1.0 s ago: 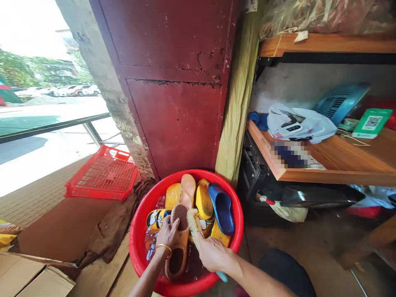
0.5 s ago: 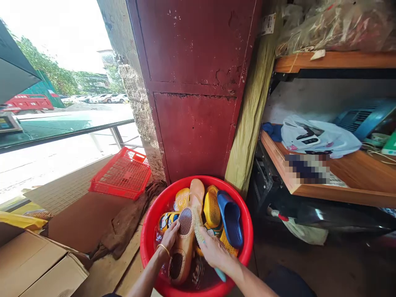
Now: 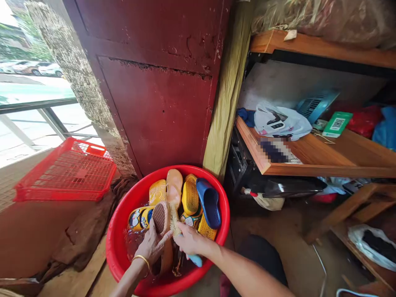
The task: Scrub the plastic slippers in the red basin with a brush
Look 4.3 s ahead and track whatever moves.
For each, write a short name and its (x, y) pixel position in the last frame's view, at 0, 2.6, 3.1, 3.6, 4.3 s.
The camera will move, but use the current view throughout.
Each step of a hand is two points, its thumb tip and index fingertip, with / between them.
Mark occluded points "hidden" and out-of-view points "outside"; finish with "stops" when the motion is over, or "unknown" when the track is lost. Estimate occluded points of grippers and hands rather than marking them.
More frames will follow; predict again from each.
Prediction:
scrub brush with light blue handle: (176, 224) (202, 204) (196, 215) (172, 215) (178, 192)
peach slipper with cherry decoration: (162, 231) (186, 209) stops
yellow slipper with teal insole: (191, 222) (190, 225) (178, 226) (163, 228) (158, 209)
yellow cartoon slipper with blue insole: (141, 219) (141, 219) (151, 234) (163, 251) (163, 251)
left hand: (169, 234)/(159, 220) (188, 228)/(183, 216) unknown
right hand: (179, 240)/(173, 234) (212, 221)/(203, 209) (204, 228)/(198, 222) (190, 231)/(182, 216) (184, 215)/(188, 190)

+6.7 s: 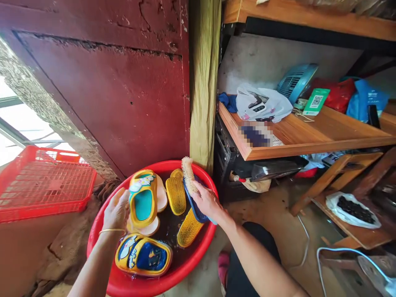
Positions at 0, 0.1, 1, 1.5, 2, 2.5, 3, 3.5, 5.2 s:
scrub brush with light blue handle: (190, 181) (190, 180) (167, 208) (172, 208) (148, 221) (159, 202) (174, 198) (166, 233) (181, 232)
yellow slipper with teal insole: (143, 198) (173, 187) stops
yellow slipper with ridged sole: (189, 229) (189, 229) (182, 231) (135, 238) (156, 215) (151, 224) (147, 223) (154, 219) (155, 217)
left hand: (127, 194)/(124, 190) (138, 195)/(127, 192) (173, 234)/(176, 224) (120, 235)/(125, 226) (150, 227)/(149, 222) (147, 224)/(151, 220) (145, 221)/(156, 223) (156, 224)/(160, 221) (151, 220)/(158, 216)
right hand: (192, 194)/(189, 183) (194, 193)/(191, 182) (184, 217)/(174, 210) (183, 215)/(176, 207) (165, 237)/(157, 226) (174, 221)/(166, 209) (180, 212)/(176, 203) (168, 243)/(164, 241) (194, 245)/(188, 248)

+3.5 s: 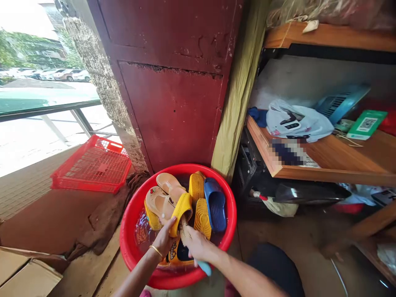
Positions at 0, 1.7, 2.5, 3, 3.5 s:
scrub brush with light blue handle: (185, 230) (200, 233) (192, 190) (200, 189) (208, 208)
yellow slipper with ridged sole: (181, 213) (177, 213) (175, 217) (186, 219) (181, 196)
left hand: (178, 219)/(181, 217) (173, 215)/(178, 213) (170, 217)/(181, 216) (181, 220)/(185, 223) (182, 212)/(181, 197)
right hand: (187, 241)/(182, 238) (212, 250)/(205, 252) (197, 208)/(193, 199) (207, 211)/(201, 199) (213, 228)/(210, 214)

